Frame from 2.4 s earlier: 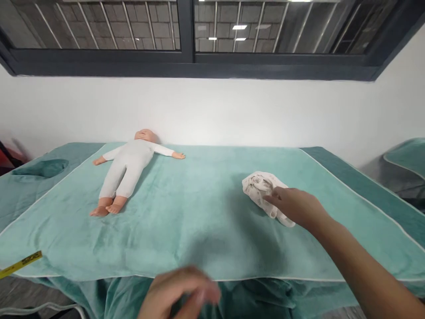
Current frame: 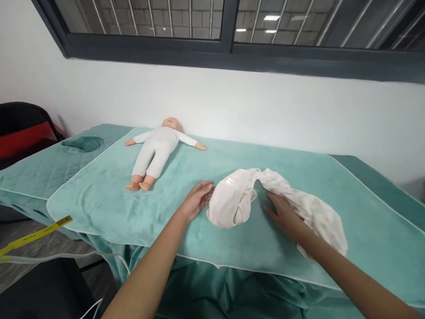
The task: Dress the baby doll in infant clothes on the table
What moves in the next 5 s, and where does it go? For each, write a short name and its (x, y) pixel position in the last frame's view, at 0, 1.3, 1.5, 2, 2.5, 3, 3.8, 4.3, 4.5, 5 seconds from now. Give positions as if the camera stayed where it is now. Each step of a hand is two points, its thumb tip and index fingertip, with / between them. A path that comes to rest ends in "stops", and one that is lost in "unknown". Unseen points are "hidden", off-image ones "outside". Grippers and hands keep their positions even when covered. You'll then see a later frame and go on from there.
white baby wrap shirt: (232, 198) (225, 199) (227, 196) (230, 186) (239, 194) (243, 196) (245, 200) (237, 186) (234, 182) (226, 179)
patterned white baby pants: (312, 213) (374, 260) stops
left hand: (213, 187)/(214, 184) (219, 185)/(221, 187) (220, 186)/(229, 193) (215, 168)/(218, 167) (250, 168)/(248, 176) (245, 180)/(227, 178) (242, 177)/(226, 180) (215, 154)/(220, 151) (197, 153)/(206, 145) (169, 153)/(178, 141)
right hand: (265, 208)/(264, 195) (231, 186)/(229, 180) (239, 183)/(235, 178) (254, 195)/(250, 190) (246, 180)/(234, 161) (256, 175)/(263, 169) (260, 167)/(254, 168) (256, 162)/(259, 161) (267, 162)/(260, 155) (291, 161)/(279, 157)

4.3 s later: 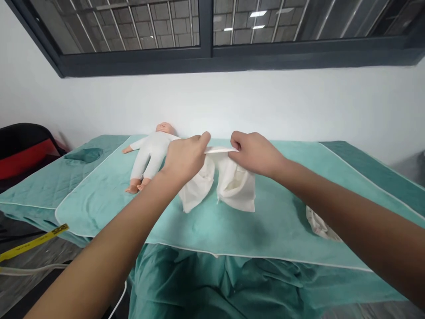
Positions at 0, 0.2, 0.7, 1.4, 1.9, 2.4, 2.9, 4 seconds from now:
white baby wrap shirt: (222, 177) (221, 174) (212, 172) (217, 178) (216, 172) stops
left hand: (198, 150)/(204, 147) (182, 151)/(191, 143) (158, 154)/(166, 143) (207, 173)/(207, 171) (204, 160)/(202, 150) (204, 161)/(201, 152) (208, 160)/(203, 153) (211, 176)/(207, 169)
right hand: (234, 154)/(237, 152) (246, 153)/(240, 148) (267, 150)/(257, 147) (219, 172)/(222, 166) (225, 162)/(231, 150) (224, 159)/(230, 150) (224, 158)/(230, 151) (218, 164)/(221, 158)

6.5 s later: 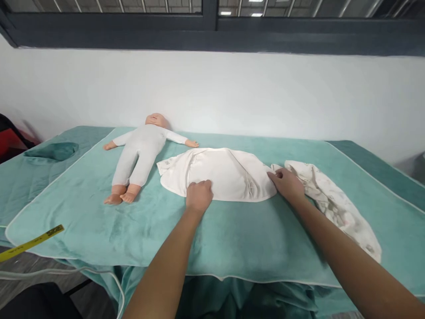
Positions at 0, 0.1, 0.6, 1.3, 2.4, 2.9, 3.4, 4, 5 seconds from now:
left hand: (206, 189)/(208, 190) (206, 189)/(208, 190) (206, 189)/(208, 190) (206, 189)/(208, 189) (206, 189)/(208, 189) (207, 189)/(210, 188) (209, 190)/(211, 190) (210, 191)/(212, 192) (210, 186)/(214, 181)
right hand: (270, 175)/(275, 179) (271, 174)/(274, 178) (284, 160)/(285, 162) (283, 153)/(286, 148) (260, 166)/(262, 161) (209, 175)/(211, 165) (192, 170)/(197, 158) (193, 174)/(193, 166) (197, 194)/(190, 183)

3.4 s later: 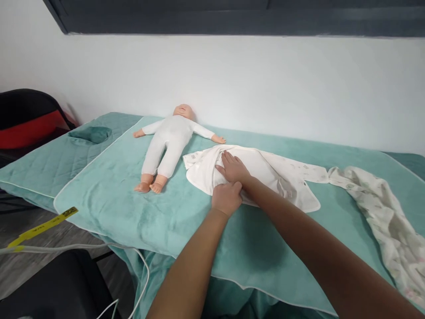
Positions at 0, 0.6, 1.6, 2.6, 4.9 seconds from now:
baby doll in white bodysuit: (173, 136) (173, 136) (173, 136) (173, 136) (181, 127)
white baby wrap shirt: (247, 175) (247, 176) (248, 178) (245, 178) (222, 176)
left hand: (235, 192)/(236, 192) (235, 193)/(237, 194) (239, 188)/(242, 183) (238, 185)/(239, 180) (160, 127)/(169, 128)
right hand: (216, 167)/(221, 155) (217, 172)/(217, 163) (222, 195)/(215, 182) (258, 182)/(266, 173) (187, 106)/(187, 116)

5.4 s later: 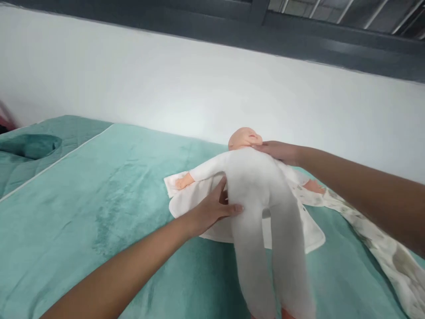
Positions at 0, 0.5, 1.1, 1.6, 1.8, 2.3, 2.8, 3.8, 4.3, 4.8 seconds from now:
baby doll in white bodysuit: (256, 182) (256, 188) (255, 196) (262, 203) (261, 199) (258, 199) (257, 197) (262, 194) (263, 194) (255, 199)
white baby wrap shirt: (222, 213) (222, 213) (212, 212) (218, 208) (218, 205) (218, 206) (216, 206) (221, 211) (220, 209) (283, 225)
right hand: (256, 141)/(258, 147) (248, 156)/(256, 147) (198, 170)/(207, 168) (211, 173)/(219, 172) (208, 174)/(216, 171) (208, 175)/(215, 173) (207, 179)/(216, 177) (289, 190)/(284, 208) (274, 198)/(272, 191) (270, 202)/(262, 195)

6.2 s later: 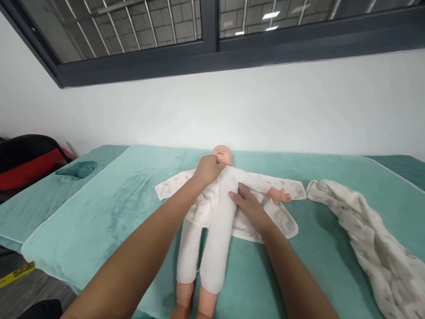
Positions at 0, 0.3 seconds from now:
left hand: (222, 165)/(221, 171) (189, 197)/(200, 192)

